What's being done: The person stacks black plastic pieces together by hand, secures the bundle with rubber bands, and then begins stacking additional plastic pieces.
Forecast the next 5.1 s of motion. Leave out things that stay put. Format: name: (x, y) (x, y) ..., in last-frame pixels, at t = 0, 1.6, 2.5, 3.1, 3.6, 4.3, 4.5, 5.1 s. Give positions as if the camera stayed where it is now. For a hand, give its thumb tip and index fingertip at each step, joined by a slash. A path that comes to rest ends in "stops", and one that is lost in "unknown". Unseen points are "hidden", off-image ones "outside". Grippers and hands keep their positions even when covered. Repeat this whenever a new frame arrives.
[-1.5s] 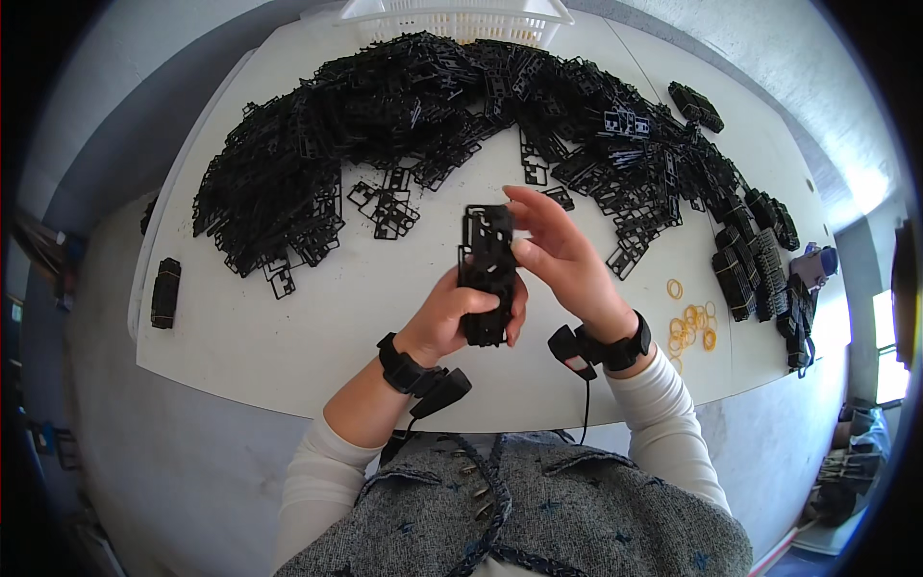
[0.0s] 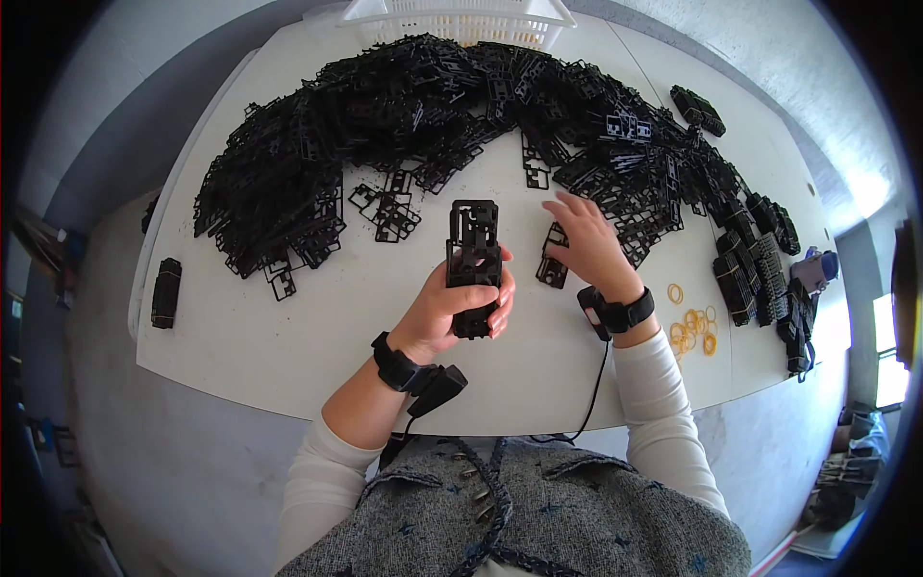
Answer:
stack of black plastic frames: (473, 268) (467, 264) (468, 262) (424, 245) (455, 257) (479, 268) stops
black perforated plastic piece: (555, 252) (558, 233) (572, 236) stops
thin black plastic frame: (382, 208) (382, 208) (382, 208) (452, 192) (557, 176) (503, 274) stops
left hand: (492, 291)/(508, 256) (490, 286)/(502, 250) (491, 285)/(500, 248) (447, 267)/(463, 218) (471, 276)/(491, 241) (461, 274)/(509, 272) (459, 269)/(508, 271) (470, 278)/(515, 269)
right hand: (557, 247)/(552, 210) (558, 246)/(575, 223) (570, 242)/(592, 228) (423, 194)/(417, 200) (610, 163)/(594, 154) (525, 221)/(510, 207) (524, 219)/(508, 205) (517, 221)/(510, 216)

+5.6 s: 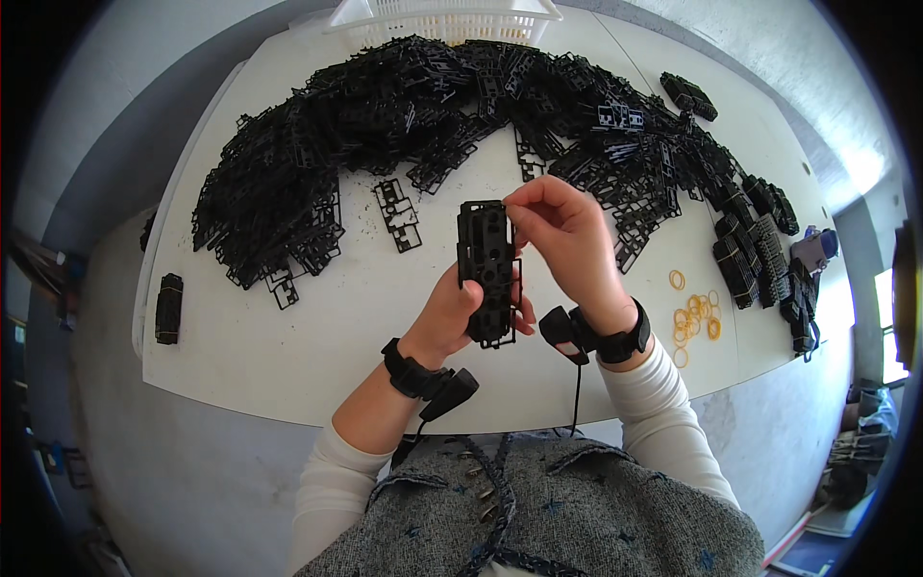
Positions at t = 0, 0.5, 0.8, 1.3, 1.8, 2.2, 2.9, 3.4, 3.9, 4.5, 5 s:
stack of black plastic frames: (485, 271) (486, 272) (485, 273) (484, 269) (401, 238) (402, 235) (436, 240) (437, 240) (434, 239) (472, 258) (488, 266)
thin black plastic frame: (397, 215) (397, 215) (397, 215) (397, 215) hidden hidden (516, 184) (513, 273) (489, 230) (502, 261) (496, 268)
left hand: (466, 283)/(520, 267) (458, 261)/(520, 253) (455, 266)/(520, 263) (500, 280)/(504, 247) (416, 246)/(423, 193) (419, 245)/(423, 197) (449, 245)/(452, 214) (442, 234)/(454, 224) (462, 252)/(460, 223) (466, 261)/(491, 240) (451, 256)/(509, 251)
right hand: (512, 211)/(508, 209) (507, 209)/(498, 186) (496, 224)/(479, 209) (495, 212)/(481, 191) (420, 223)/(420, 208) (430, 246)/(431, 231) (544, 179)/(535, 184) (526, 243)/(516, 238) (532, 189)/(523, 180) (533, 197)/(521, 188) (517, 207)/(512, 203)

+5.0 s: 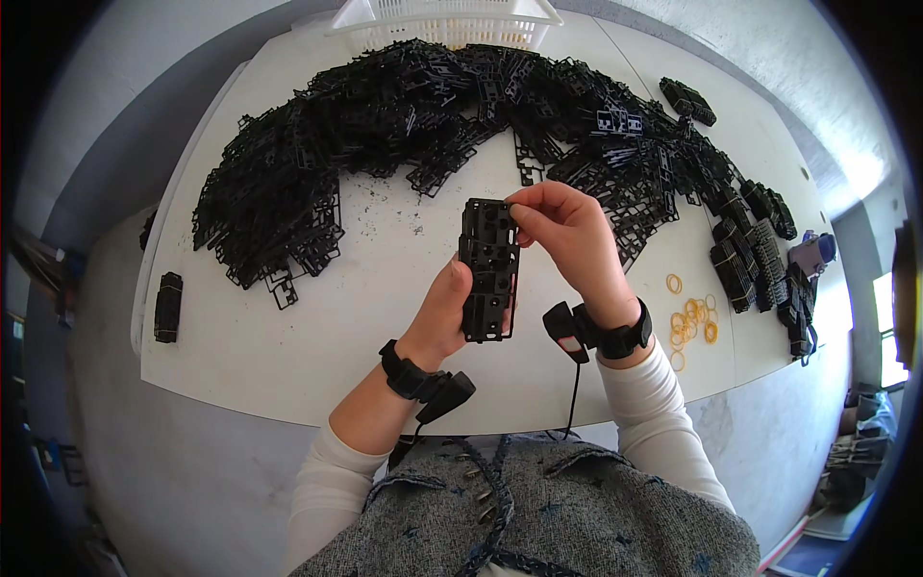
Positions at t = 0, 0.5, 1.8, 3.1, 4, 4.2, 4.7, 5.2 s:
stack of black plastic frames: (486, 268) (487, 270) (472, 260) (502, 256) (515, 235) (512, 234) (516, 242) (518, 245)
left hand: (450, 258)/(507, 254) (451, 260)/(510, 252) (445, 249)/(493, 247) (463, 265)/(513, 271) (495, 272)/(485, 235) (496, 279)/(483, 237) (502, 290)/(480, 247) (504, 295)/(489, 251)
right hand: (515, 210)/(510, 206) (511, 210)/(507, 213) (480, 229)/(461, 234) (507, 220)/(483, 174) (526, 196)/(502, 179) (520, 200)/(498, 181) (525, 200)/(496, 191) (524, 203)/(497, 194)

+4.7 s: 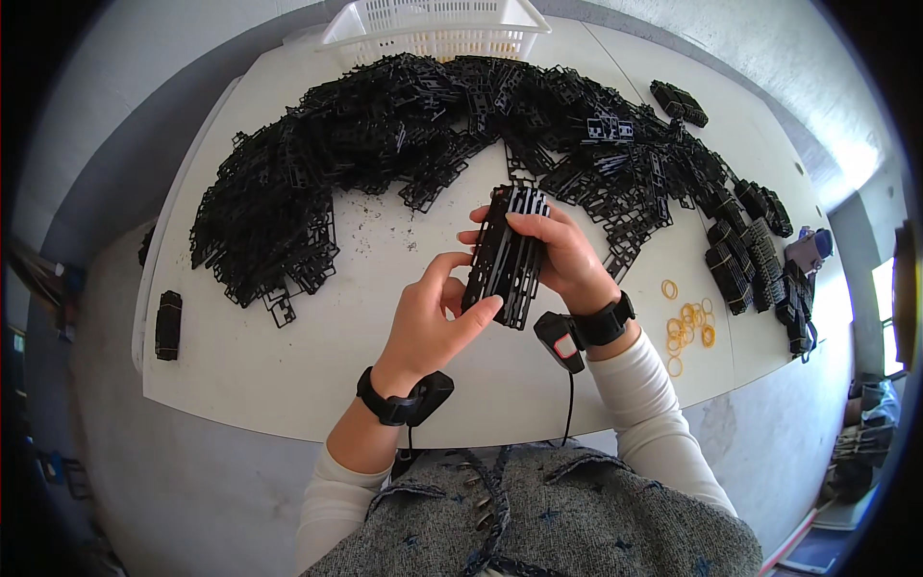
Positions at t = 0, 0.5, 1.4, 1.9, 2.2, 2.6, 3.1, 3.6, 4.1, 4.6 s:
stack of black plastic frames: (506, 257) (509, 259) (509, 260) (508, 259) (496, 275) (487, 275) (483, 264) (480, 267) (478, 264) (484, 295)
left hand: (494, 305)/(472, 262) (496, 310)/(481, 266) (501, 315)/(481, 269) (505, 310)/(486, 266) (477, 284)/(516, 294) (494, 297)/(504, 288) (498, 294)/(482, 273) (497, 293)/(483, 271) (498, 294)/(474, 279) (491, 330)/(509, 267)
right hand: (513, 215)/(486, 205) (513, 217)/(487, 208) (511, 223)/(486, 212) (507, 222)/(485, 200) (508, 231)/(474, 203) (502, 235)/(465, 201) (482, 250)/(479, 206) (479, 244)/(479, 206) (480, 261)/(470, 210) (509, 278)/(476, 233)

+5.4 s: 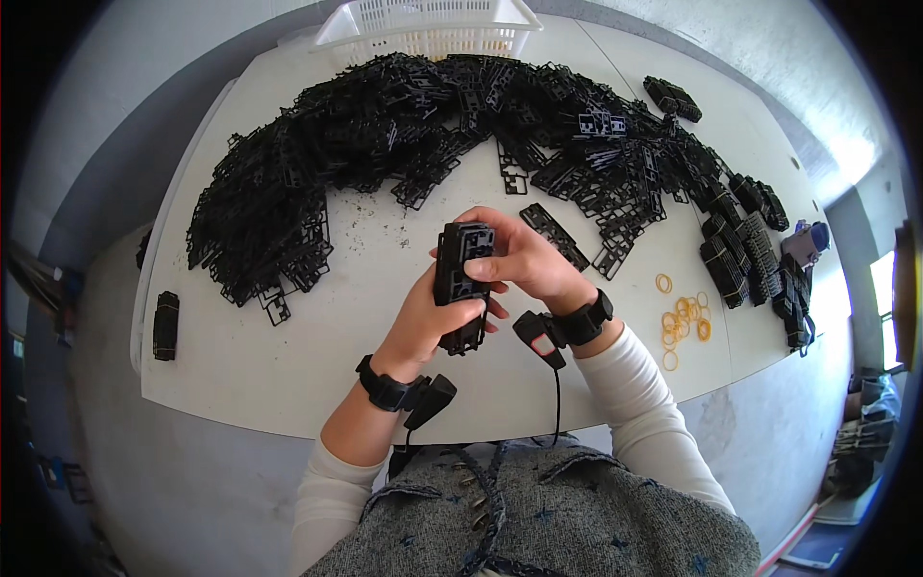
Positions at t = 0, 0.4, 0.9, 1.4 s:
stack of black plastic frames: (463, 286) (441, 273) (446, 271) (437, 268)
black perforated plastic piece: (555, 237) (555, 237) (550, 242) (539, 248)
left hand: (484, 300)/(489, 261) (457, 278)/(465, 253) (457, 276)/(465, 260) (446, 269)/(460, 259)
right hand: (467, 269)/(453, 237) (528, 218)/(522, 192) (551, 238)/(566, 226) (514, 183)/(531, 181)

